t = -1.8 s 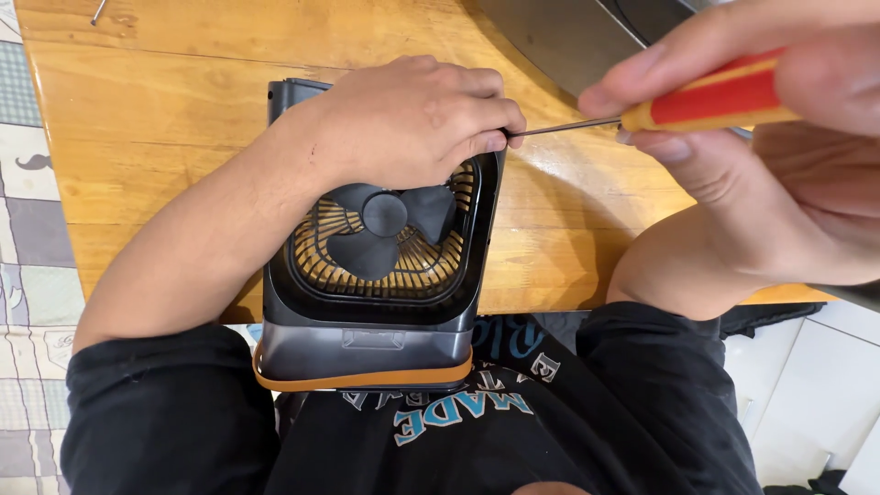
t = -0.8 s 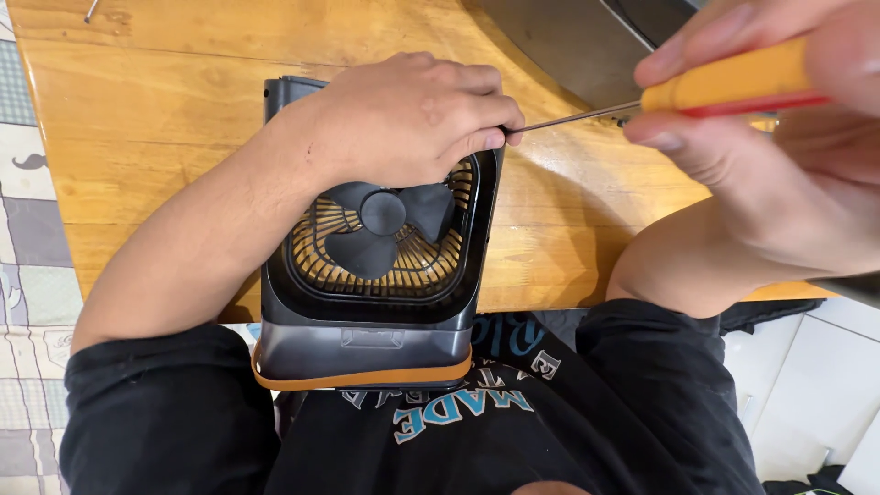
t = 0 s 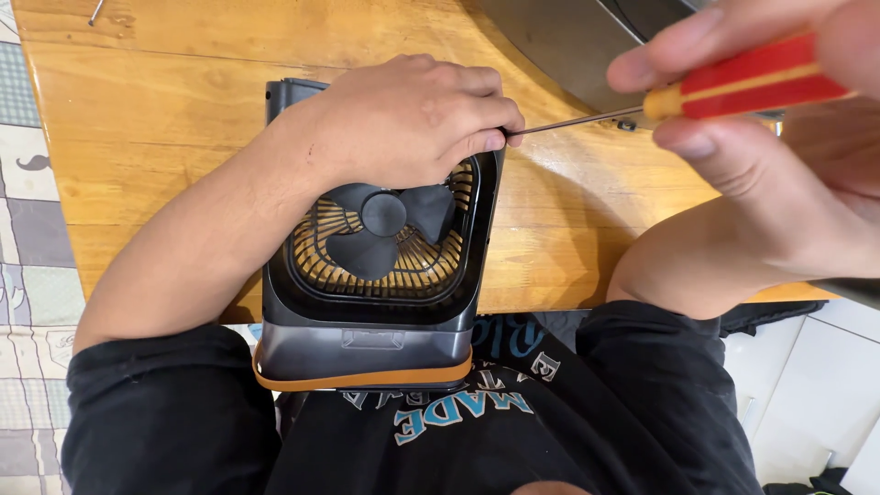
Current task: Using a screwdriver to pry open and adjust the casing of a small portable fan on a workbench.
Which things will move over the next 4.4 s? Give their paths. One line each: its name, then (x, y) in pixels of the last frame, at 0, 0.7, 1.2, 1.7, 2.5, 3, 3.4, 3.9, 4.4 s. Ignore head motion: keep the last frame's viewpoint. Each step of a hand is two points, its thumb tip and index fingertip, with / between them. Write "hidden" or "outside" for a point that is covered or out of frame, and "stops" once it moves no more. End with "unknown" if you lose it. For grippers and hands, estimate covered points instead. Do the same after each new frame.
red and yellow screwdriver: (674, 103) (682, 85) (678, 111) (684, 88) (672, 101) (668, 101) (682, 100) (677, 95) (669, 105)
right hand: (686, 103)/(694, 52) (664, 76)/(696, 45) (661, 118)/(674, 78) (679, 90)/(684, 74) (665, 97)/(674, 87) (686, 92)/(675, 100) (659, 109)/(658, 90) (647, 110)/(696, 65) (707, 104)/(672, 62)

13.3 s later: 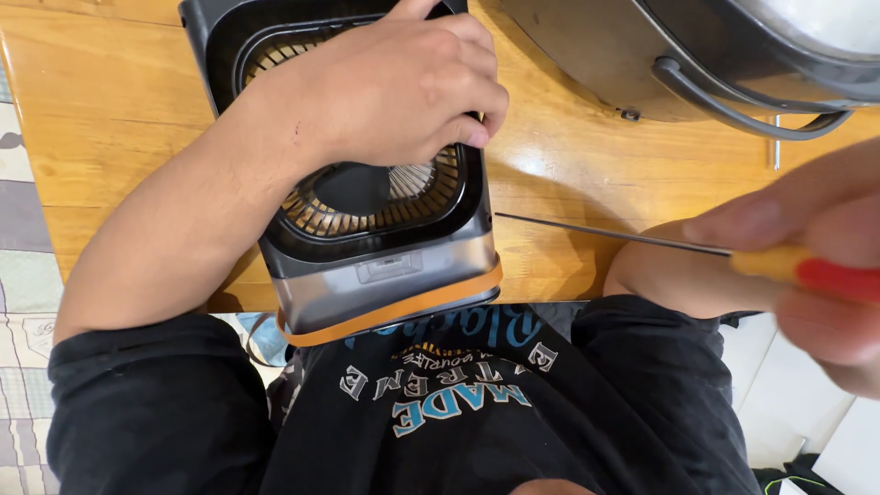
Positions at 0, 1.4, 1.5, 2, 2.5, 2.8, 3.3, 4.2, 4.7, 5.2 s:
red and yellow screwdriver: (749, 260) (680, 235) (681, 227) (696, 210) (689, 213) (700, 202) (684, 195) (678, 190) (664, 207) (663, 213)
left hand: (482, 141)/(462, 140) (514, 203)/(492, 194) (513, 201)/(489, 195) (517, 196)/(492, 185) (518, 197)/(497, 182) (519, 193)/(499, 179) (518, 195)/(509, 183) (517, 198)/(518, 184) (519, 198)/(497, 193) (516, 197)/(495, 195)
right hand: (772, 284)/(805, 252) (706, 276)/(676, 206) (719, 244)/(695, 208) (704, 246)/(730, 226) (718, 250)/(689, 188) (706, 195)/(723, 121) (713, 223)/(702, 150) (683, 220)/(695, 184) (690, 253)/(677, 209) (708, 253)/(683, 222)

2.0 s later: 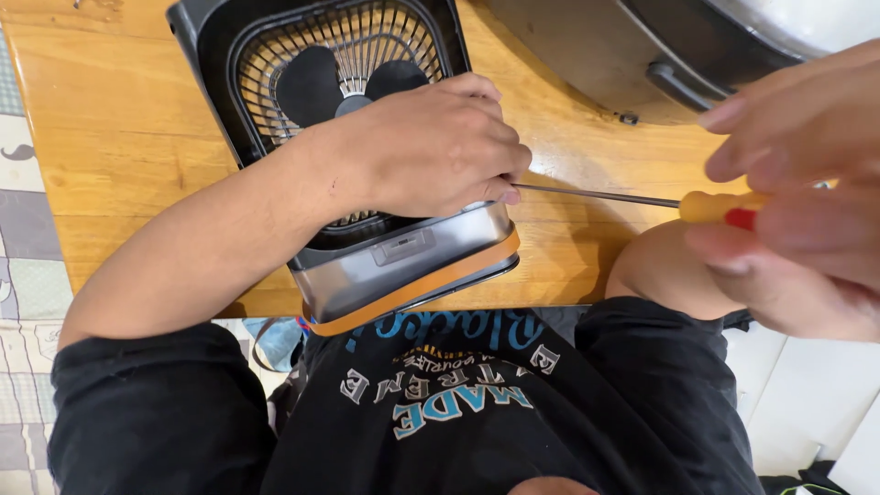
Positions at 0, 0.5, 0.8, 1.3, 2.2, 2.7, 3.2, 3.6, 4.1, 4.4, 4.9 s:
red and yellow screwdriver: (701, 208) (694, 210) (706, 199) (689, 192) (683, 187) (668, 205) (668, 211) (680, 205) (690, 198) (679, 200) (668, 188)
left hand: (521, 196)/(495, 185) (522, 196)/(501, 182) (523, 192)/(502, 179) (522, 195)/(513, 182) (520, 197)/(522, 183) (522, 198)/(500, 192) (520, 197)/(499, 194) (520, 194)/(499, 195) (519, 197)/(495, 198) stops
right hand: (710, 244)/(737, 223) (725, 247)/(694, 185) (712, 193)/(728, 117) (718, 220)/(707, 147) (688, 218)/(700, 181) (695, 251)/(681, 207) (713, 250)/(688, 220) (708, 243)/(703, 207) (716, 229)/(695, 195) (731, 230)/(703, 193) (704, 210)/(693, 200)

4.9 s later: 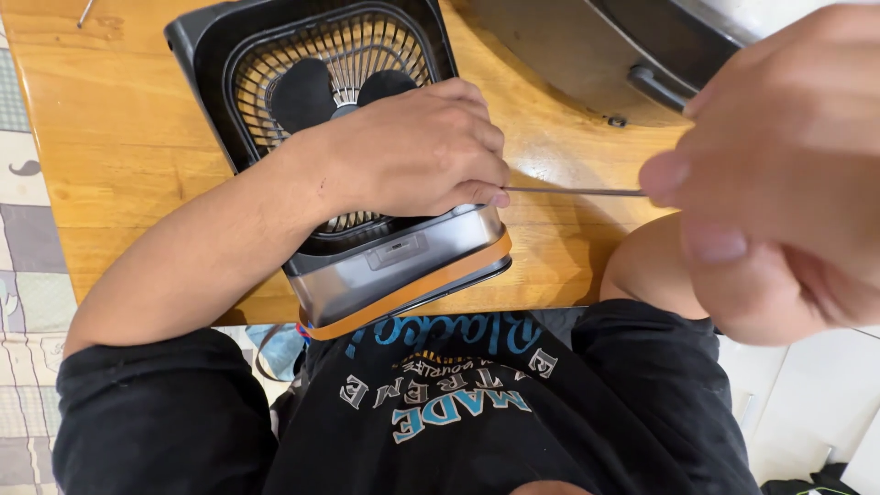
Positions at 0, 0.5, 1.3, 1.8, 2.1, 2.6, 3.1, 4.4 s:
red and yellow screwdriver: (639, 193) (636, 194) (646, 199) (689, 193) (703, 179) (690, 187) (706, 178) (710, 153)
left hand: (507, 206)/(481, 202) (508, 204)/(480, 202) (506, 203)/(479, 204) (505, 205)/(475, 202) (503, 206)/(476, 204) (500, 205)/(470, 205) (499, 203)/(453, 205) (500, 202)/(451, 205)
right hand: (674, 213)/(664, 204) (693, 208)/(667, 181) (699, 212)/(677, 169) (747, 204)/(715, 163) (766, 170)/(721, 144) (745, 185)/(720, 170) (788, 162)/(726, 192) (743, 147)/(731, 144)

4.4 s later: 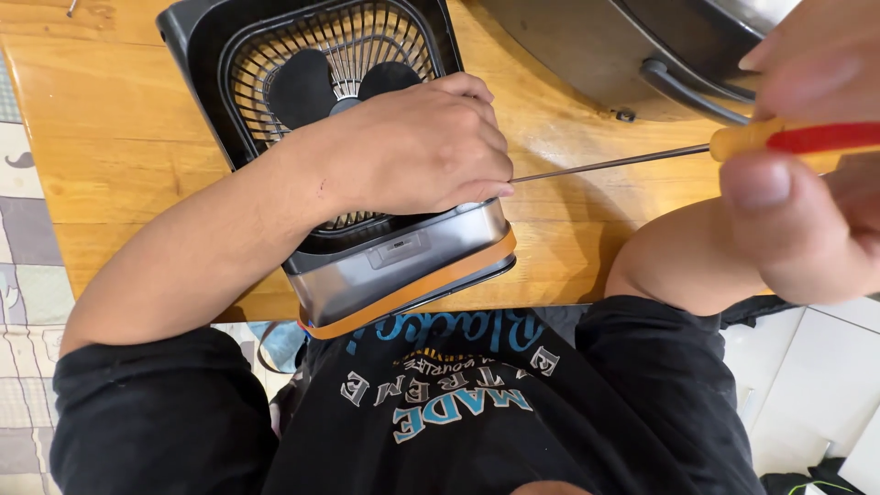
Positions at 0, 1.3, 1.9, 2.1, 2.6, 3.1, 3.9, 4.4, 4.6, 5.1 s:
red and yellow screwdriver: (736, 143) (721, 159) (709, 157) (704, 159) (703, 162) (708, 164) (702, 167) (696, 157) (711, 162) (703, 159)
right hand: (772, 136)/(758, 134) (749, 159)/(733, 177) (745, 169)/(752, 139) (713, 172)/(748, 142) (721, 193)/(758, 128) (707, 177)/(758, 137) (695, 199)/(714, 169) (680, 185)/(741, 150) (680, 193)/(756, 144) (684, 175)/(748, 146)

